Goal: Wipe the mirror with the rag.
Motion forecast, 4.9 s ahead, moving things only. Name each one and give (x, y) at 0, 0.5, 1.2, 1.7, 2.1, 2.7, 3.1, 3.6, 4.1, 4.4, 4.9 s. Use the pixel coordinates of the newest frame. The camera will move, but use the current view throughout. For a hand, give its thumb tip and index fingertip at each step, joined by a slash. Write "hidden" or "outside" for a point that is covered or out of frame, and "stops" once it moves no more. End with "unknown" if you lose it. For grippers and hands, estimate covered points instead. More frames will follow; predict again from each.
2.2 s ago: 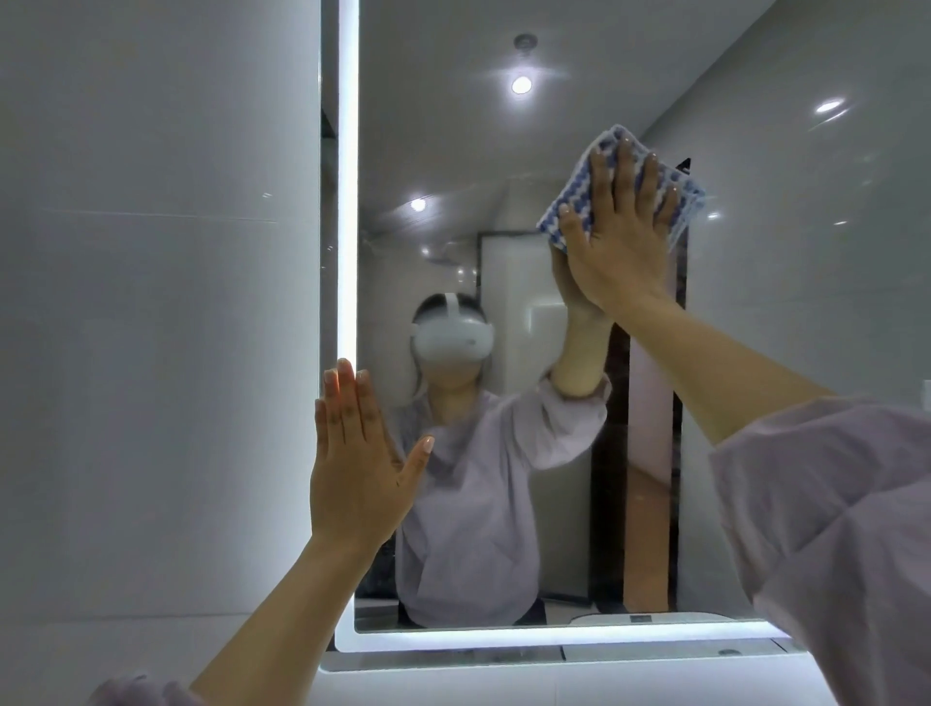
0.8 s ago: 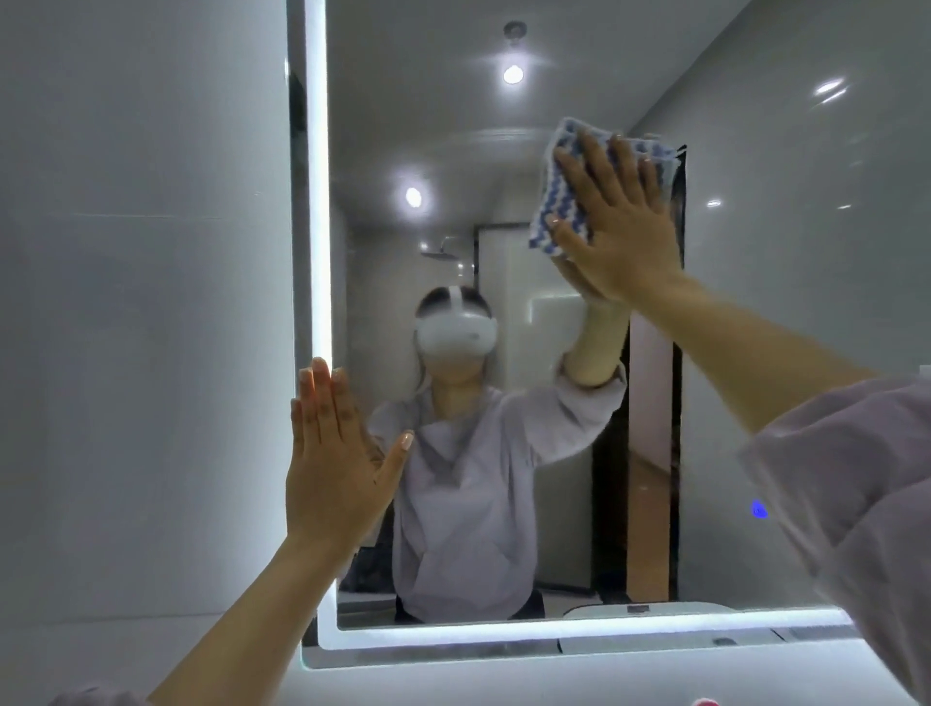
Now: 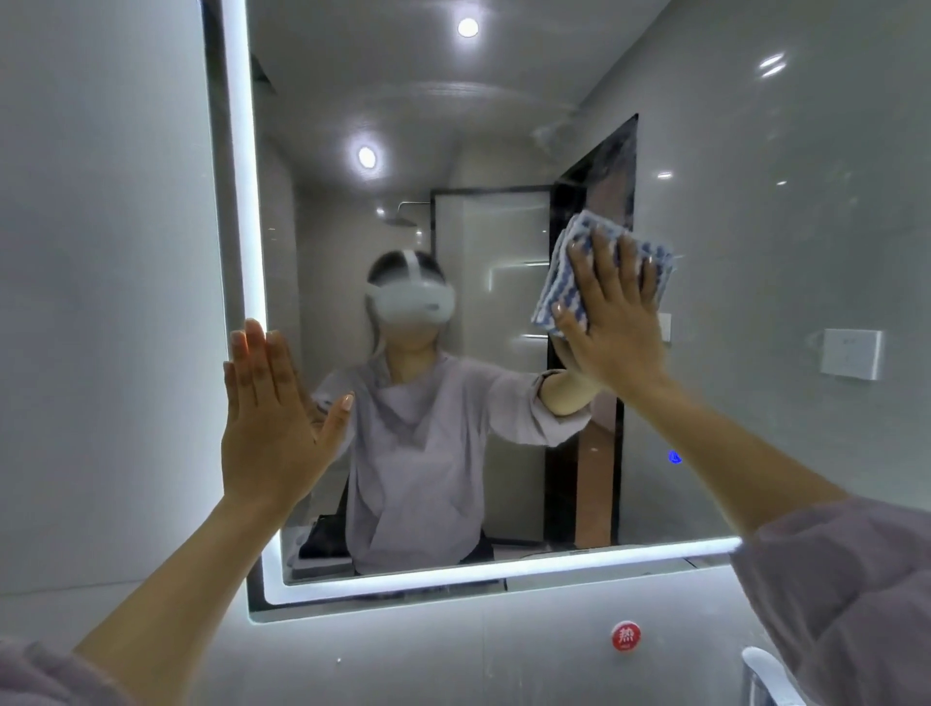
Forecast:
blue and white zigzag rag: (602, 280) (562, 326) (465, 309) (630, 292) (618, 225) (453, 156) (604, 159) (605, 214) (615, 290) (631, 298) (649, 304)
left hand: (350, 396)/(271, 332) (349, 394)/(270, 330) (350, 396)/(271, 332) (351, 392)/(271, 332) (348, 393)/(270, 333) (352, 392)/(272, 333) (352, 393)/(271, 333) (350, 399)/(271, 333) (412, 411)/(363, 347) (529, 400)/(493, 340) (586, 386)/(539, 322)
right hand: (557, 305)/(585, 242) (513, 345)/(544, 284) (421, 343)/(423, 277) (586, 313)/(604, 256) (572, 233)/(608, 180) (402, 188)/(421, 110) (561, 176)/(598, 113) (561, 223)/(603, 166) (569, 307)/(600, 244) (587, 331)/(600, 260) (613, 338)/(614, 272)

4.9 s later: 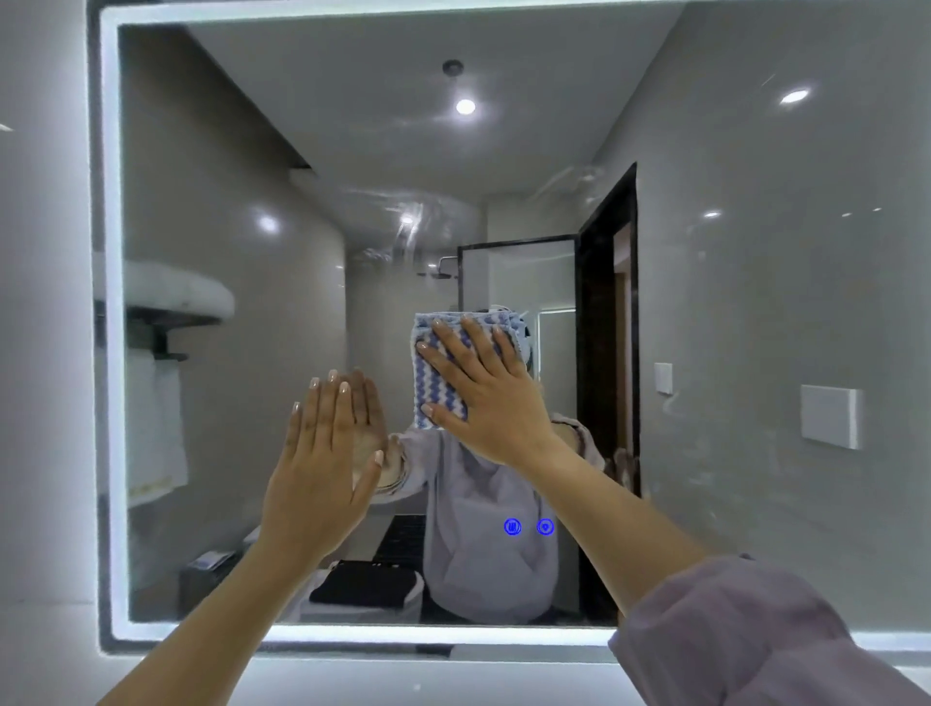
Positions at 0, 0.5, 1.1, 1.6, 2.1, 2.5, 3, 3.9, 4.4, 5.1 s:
blue and white zigzag rag: (471, 368) (479, 373) (561, 389) (472, 358) (412, 337) (521, 370) (545, 380) (403, 327) (493, 359) (567, 354)
left hand: (380, 451)/(342, 388) (384, 435)/(342, 377) stops
right hand: (432, 402)/(432, 338) (442, 405)/(443, 340) (516, 403)/(547, 347) (420, 377)/(442, 318) (373, 367)/(379, 310) (480, 393)/(482, 339) (498, 399)/(515, 343) (368, 357)/(367, 302) (458, 388)/(455, 331) (523, 384)/(540, 321)

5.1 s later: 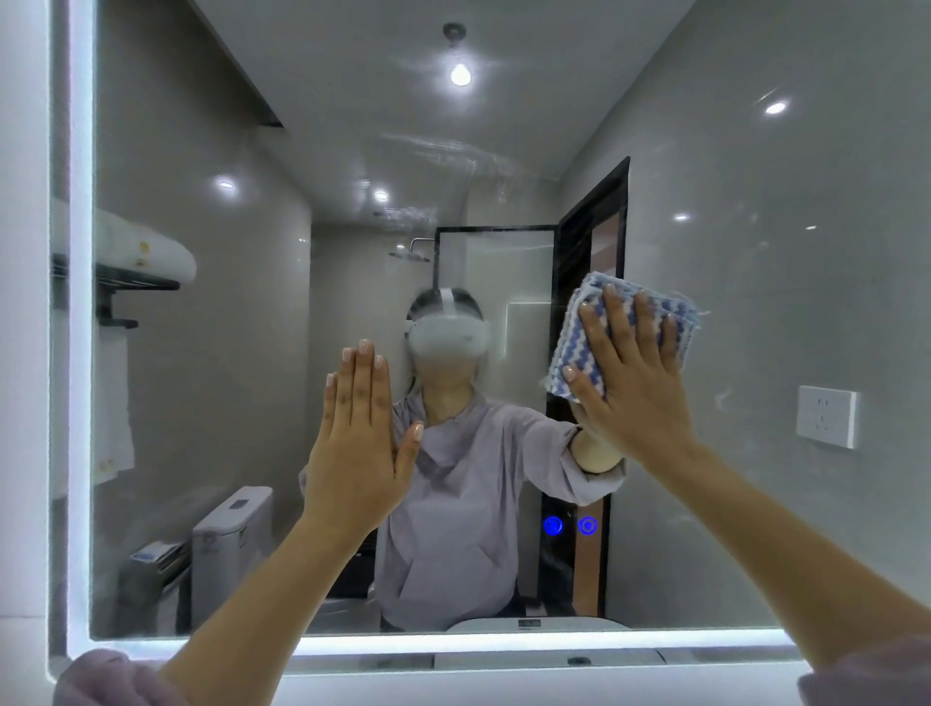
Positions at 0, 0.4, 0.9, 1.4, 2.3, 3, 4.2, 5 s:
blue and white zigzag rag: (623, 342) (512, 291) (425, 198) (498, 236) (472, 194) (513, 218) (537, 425) (754, 417)
right hand: (570, 372)/(594, 304) (451, 323)/(471, 254) (368, 231)/(378, 153) (452, 268)/(456, 195) (411, 212)/(441, 136) (463, 243)/(477, 167) (482, 443)/(514, 378) (712, 427)/(731, 375)

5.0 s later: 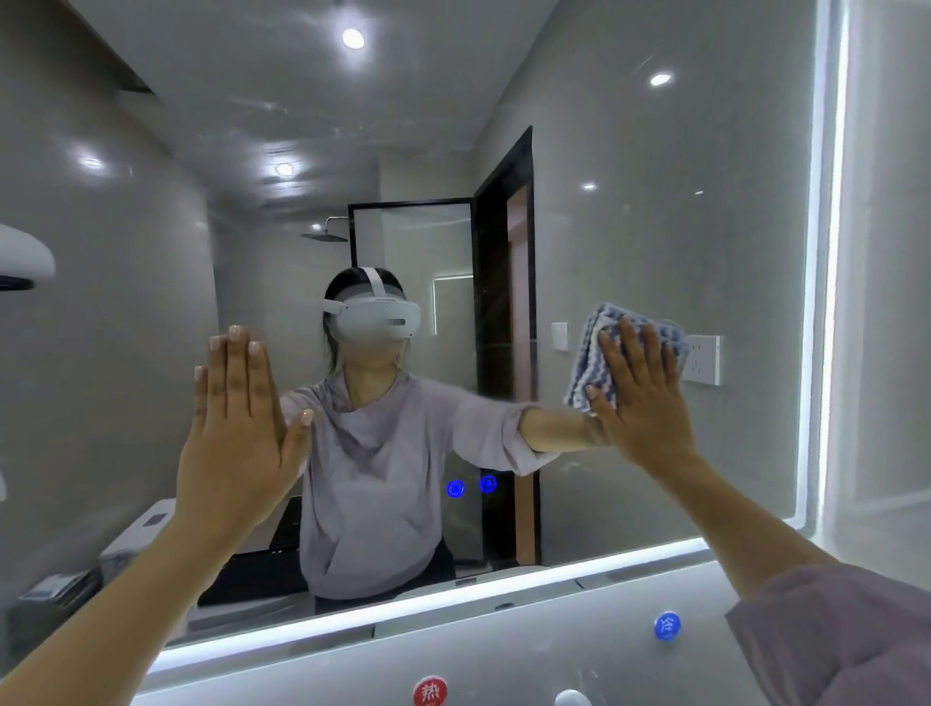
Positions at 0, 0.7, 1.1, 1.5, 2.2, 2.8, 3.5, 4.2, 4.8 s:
blue and white zigzag rag: (626, 365) (628, 363) (627, 363) (600, 408) (595, 533) (668, 516) (727, 478) (701, 364) (571, 387)
left hand: (305, 409)/(248, 345) (493, 437)/(446, 378) (531, 430)/(476, 372) stops
right hand: (592, 379)/(607, 330) (587, 387)/(600, 332) (585, 385)/(599, 332) (554, 439)/(570, 381) (558, 562)/(560, 503) (638, 542)/(630, 491) (687, 495)/(708, 443) (662, 382)/(676, 338) (530, 417)/(537, 357)

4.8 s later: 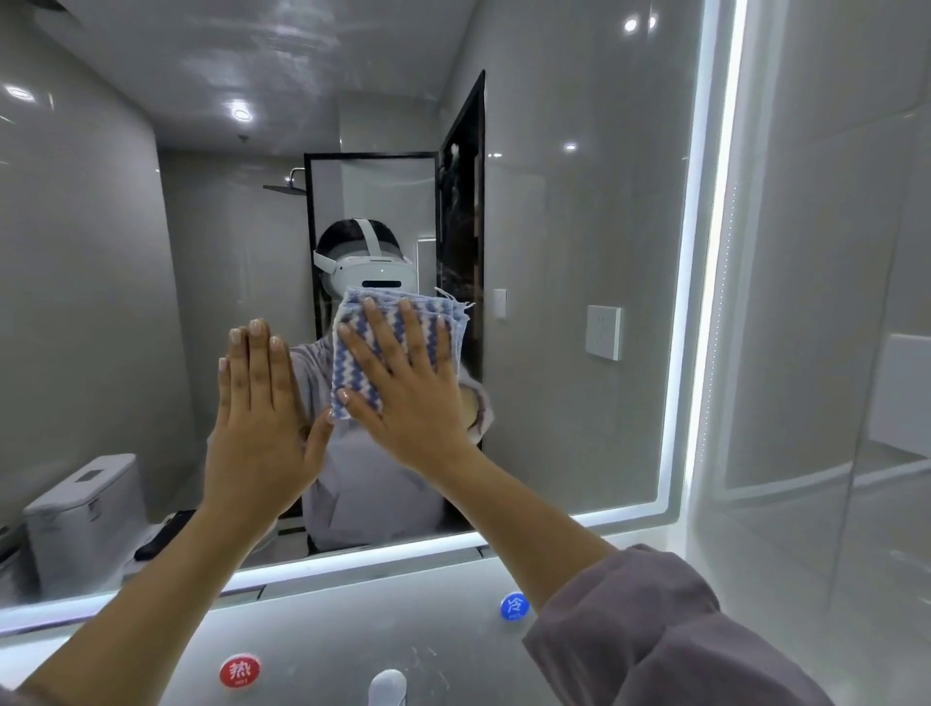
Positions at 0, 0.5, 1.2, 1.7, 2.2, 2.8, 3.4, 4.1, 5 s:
blue and white zigzag rag: (399, 357) (502, 353) (466, 301) (345, 286) (467, 264) (502, 272) (339, 254) (464, 214) (439, 166)
right hand: (345, 388)/(360, 321) (457, 376)/(481, 311) (408, 322)/(449, 251) (295, 324)/(295, 247) (423, 292)/(431, 226) (453, 294)/(488, 231) (283, 288)/(289, 212) (413, 246)/(431, 173) (370, 188)/(415, 111)

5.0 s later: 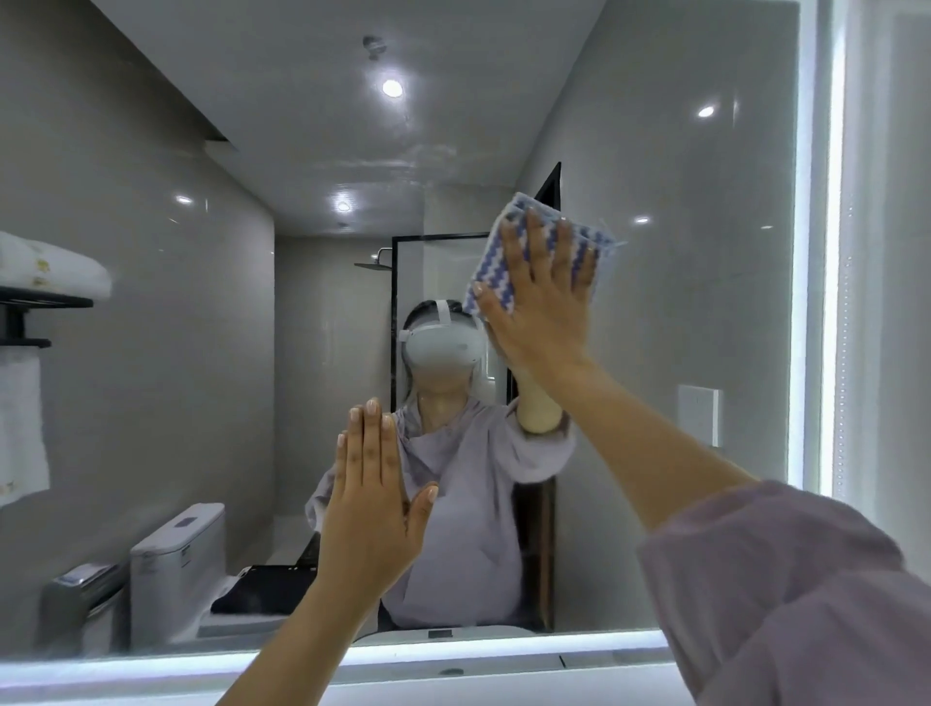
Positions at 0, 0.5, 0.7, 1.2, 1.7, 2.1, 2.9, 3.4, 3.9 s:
blue and white zigzag rag: (540, 263) (393, 274) (398, 272) (589, 237) (592, 231) (469, 212) (494, 197) (614, 218) (543, 319)
right hand: (477, 284)/(519, 219) (337, 314)/(348, 235) (349, 310)/(358, 231) (534, 250)/(570, 189) (533, 243)/(578, 185) (406, 238)/(442, 165) (442, 223)/(464, 155) (564, 228)/(609, 178) (491, 346)/(524, 285)

